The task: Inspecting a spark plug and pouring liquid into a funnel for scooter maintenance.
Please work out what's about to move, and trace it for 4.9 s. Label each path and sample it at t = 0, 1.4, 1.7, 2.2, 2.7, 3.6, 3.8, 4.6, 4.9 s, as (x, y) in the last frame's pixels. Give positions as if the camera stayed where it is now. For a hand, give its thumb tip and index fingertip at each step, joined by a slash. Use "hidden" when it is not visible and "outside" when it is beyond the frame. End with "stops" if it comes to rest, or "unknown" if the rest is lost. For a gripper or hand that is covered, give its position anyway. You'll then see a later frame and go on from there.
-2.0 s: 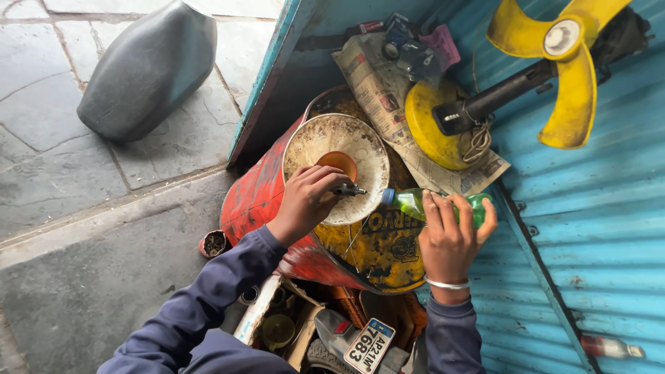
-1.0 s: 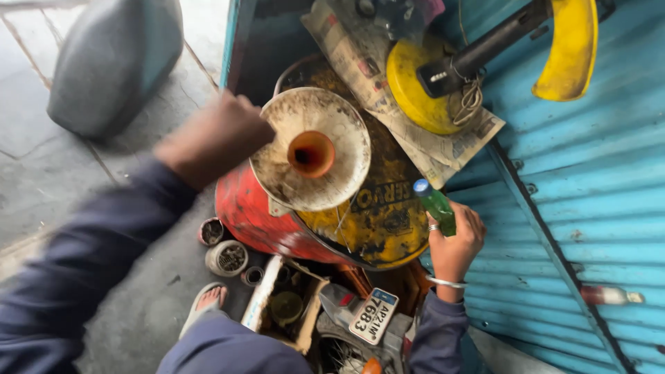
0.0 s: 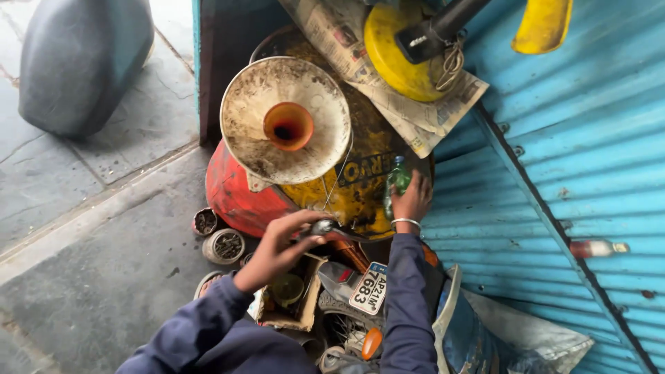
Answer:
spark plug: (321, 226) (337, 228) (335, 199) (348, 219) (346, 241) (350, 248) (348, 252) (338, 265) (326, 272)
thin bent metal wire: (337, 183) (362, 242) (387, 196) (437, 310) (379, 245) (475, 307) (465, 289) (376, 245) (455, 236)
left hand: (323, 241)/(331, 217) (335, 243)/(342, 214) (339, 211)/(342, 187) (347, 233)/(354, 204) (345, 257)/(352, 226) (330, 264)/(347, 237) (319, 269)/(345, 241) (321, 276)/(338, 250) (316, 287)/(332, 265)
right hand: (393, 186)/(412, 168) (366, 257)/(372, 241) (390, 212)/(389, 210) (368, 233)/(369, 227) (383, 250)/(381, 247) (366, 259)/(371, 253) (366, 261)/(368, 253) (364, 272)/(353, 263) (358, 277)/(347, 267)

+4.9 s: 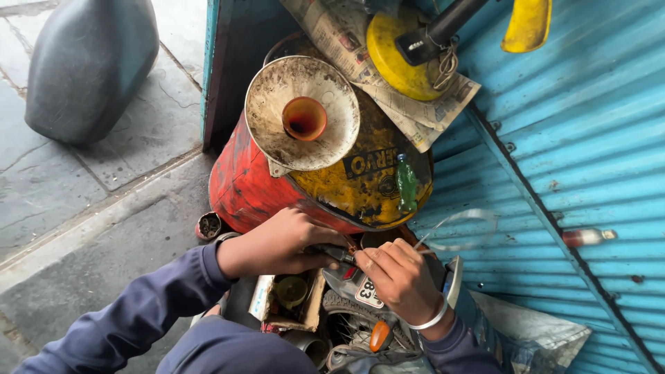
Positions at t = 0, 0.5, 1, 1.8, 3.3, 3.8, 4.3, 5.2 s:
spark plug: (341, 255) (343, 247) (386, 248) (358, 262) (351, 255) (349, 253) (317, 270) (336, 256)
thin bent metal wire: (457, 218) hidden hidden hidden hidden hidden (455, 240) (454, 292)
left hand: (332, 269)/(346, 248) (330, 259)/(344, 232) (373, 256)/(388, 233) (347, 273)/(362, 245) (337, 266)/(351, 238) (330, 266)/(344, 243) (320, 290)/(323, 261) (327, 268)/(343, 241)
right hand: (370, 261)/(359, 250) (364, 260)/(359, 246) (394, 257)/(395, 247) (395, 282)/(377, 257) (368, 260)/(365, 250) (378, 269)/(363, 249) (388, 240)/(381, 231) (367, 269)/(366, 257)

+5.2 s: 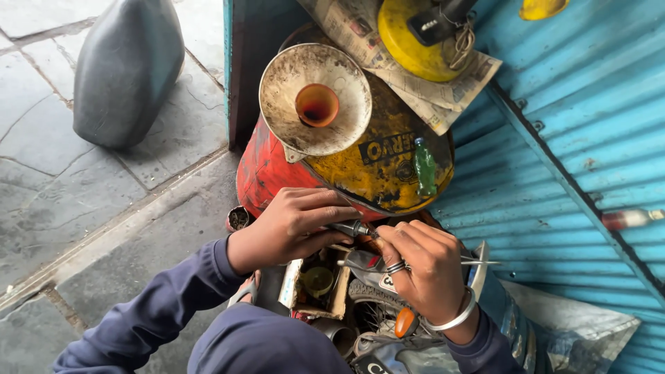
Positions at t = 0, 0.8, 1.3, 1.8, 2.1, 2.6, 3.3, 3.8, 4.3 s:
spark plug: (352, 229) (355, 235) (368, 228) (372, 220) (374, 230) (365, 219) (364, 231) (362, 222) (356, 218)
thin bent metal wire: (473, 262) (514, 236) (488, 266) (484, 259) (468, 284) (462, 284) (455, 284) (466, 245) (483, 185)
left hand: (344, 241)/(358, 214) (347, 250)/(355, 217) (346, 231)/(368, 208) (364, 239)/(366, 206) (350, 229)/(365, 211) (353, 232)/(357, 208) (343, 228)/(352, 214) (343, 226)/(356, 208) (356, 236)/(360, 210)
right hand: (383, 242)/(382, 231) (382, 243)/(375, 222) (393, 238)/(382, 217) (399, 234)/(390, 211) (390, 233)/(385, 221) (391, 229)/(377, 215) (380, 237)/(368, 231) (386, 230)/(370, 217) (391, 221)/(381, 209)

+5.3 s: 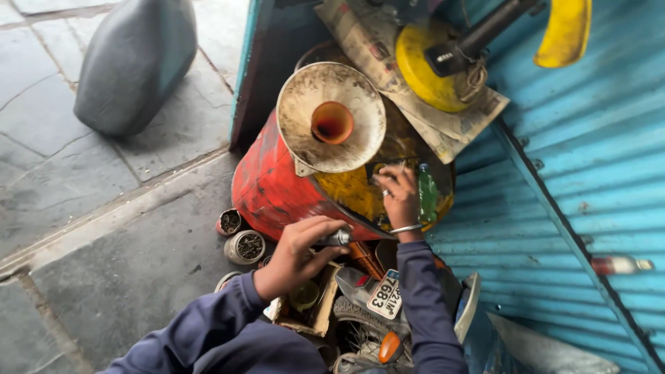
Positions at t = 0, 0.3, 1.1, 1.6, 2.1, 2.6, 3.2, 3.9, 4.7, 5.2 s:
spark plug: (336, 239) (340, 235) (339, 184) (349, 168) (353, 174) (353, 161) (352, 158) (332, 110) (349, 145) (347, 127)
green plastic bottle with blue cap: (427, 193) (427, 193) (446, 192) (432, 207) (423, 207) (443, 170) (440, 165) (445, 174) (441, 159) (446, 152)
thin bent metal wire: (378, 197) (382, 172) stops
left hand: (342, 252)/(344, 223) (344, 251)/(349, 221) (338, 200)/(348, 170) (343, 181)/(358, 152) (348, 185)/(359, 160) (344, 165)/(356, 150) (342, 162)/(355, 146) (330, 134)/(336, 129) (335, 149)/(357, 139) (351, 131)/(347, 137)
right hand: (379, 182)/(376, 174) (371, 194)/(370, 183) (431, 210)/(443, 204) (432, 225)/(428, 200) (431, 219)/(434, 199) (450, 183)/(489, 170) (444, 174)/(483, 161) (457, 183)/(483, 175) (441, 169)/(480, 159) (449, 161)/(486, 151)

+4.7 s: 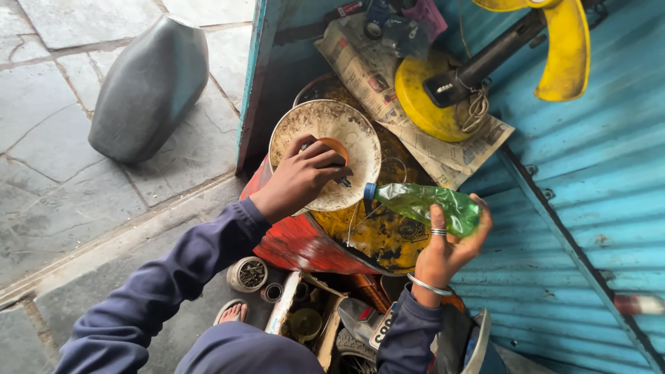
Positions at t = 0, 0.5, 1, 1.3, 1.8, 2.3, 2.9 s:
spark plug: (342, 180) (342, 159) (347, 164) (352, 168) (355, 189) (352, 190) hidden
green plastic bottle with blue cap: (426, 205) (432, 197) (426, 193) (437, 208) (461, 223) (451, 219) (469, 258)
left hand: (328, 183)/(349, 174) (345, 164)/(343, 169) (345, 165)/(354, 160) (351, 172)/(356, 162) (355, 199)/(365, 180) (350, 199)/(360, 180) (328, 181)/(356, 170)
right hand: (435, 206)/(475, 196) (442, 198)/(481, 188) (435, 191)/(475, 178) (448, 207)/(488, 198) (473, 224)/(522, 221) (461, 218)/(508, 212) (488, 265)/(515, 265)

